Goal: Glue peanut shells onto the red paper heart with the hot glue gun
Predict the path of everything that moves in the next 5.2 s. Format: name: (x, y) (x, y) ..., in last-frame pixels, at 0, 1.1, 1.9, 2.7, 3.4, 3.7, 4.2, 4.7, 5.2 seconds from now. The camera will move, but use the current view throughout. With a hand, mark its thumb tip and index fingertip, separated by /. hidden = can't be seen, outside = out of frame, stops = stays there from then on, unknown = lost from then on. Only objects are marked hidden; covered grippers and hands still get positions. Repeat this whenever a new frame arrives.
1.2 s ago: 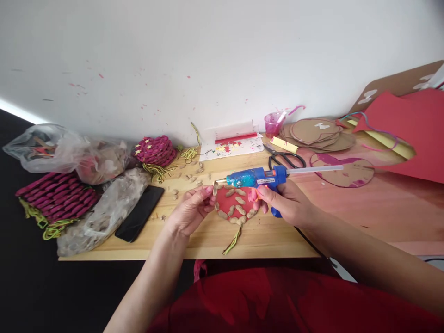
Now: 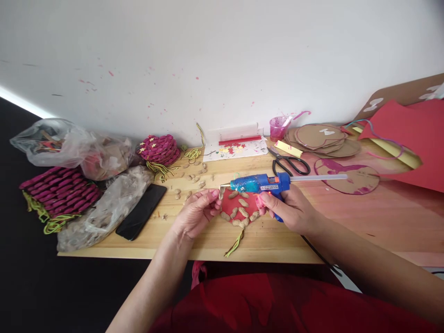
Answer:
blue hot glue gun: (262, 184) (261, 184) (259, 190) (259, 192) (257, 192) (265, 173) stops
peanut shell: (221, 193) (219, 193) (216, 187) (216, 187) (215, 186) (222, 195) hidden hidden hidden
left hand: (221, 192)/(217, 202) (218, 192)/(216, 201) (215, 187)/(212, 195) (216, 188)/(212, 195) (213, 187)/(210, 195) (225, 195)/(220, 197) (228, 202)/(228, 205) stops
right hand: (259, 193)/(261, 208) (258, 193)/(262, 208) (256, 202)/(259, 213) (255, 204)/(257, 214) (254, 204)/(260, 216) (259, 181)/(261, 194) (259, 177)/(261, 190) (259, 178)/(259, 187) (258, 178)/(258, 187)

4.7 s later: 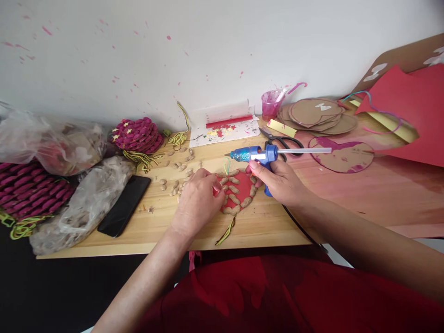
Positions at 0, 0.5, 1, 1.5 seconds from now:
left hand: (219, 189)/(218, 192) (220, 188)/(219, 192) (216, 186)/(222, 186) (218, 189)/(225, 186)

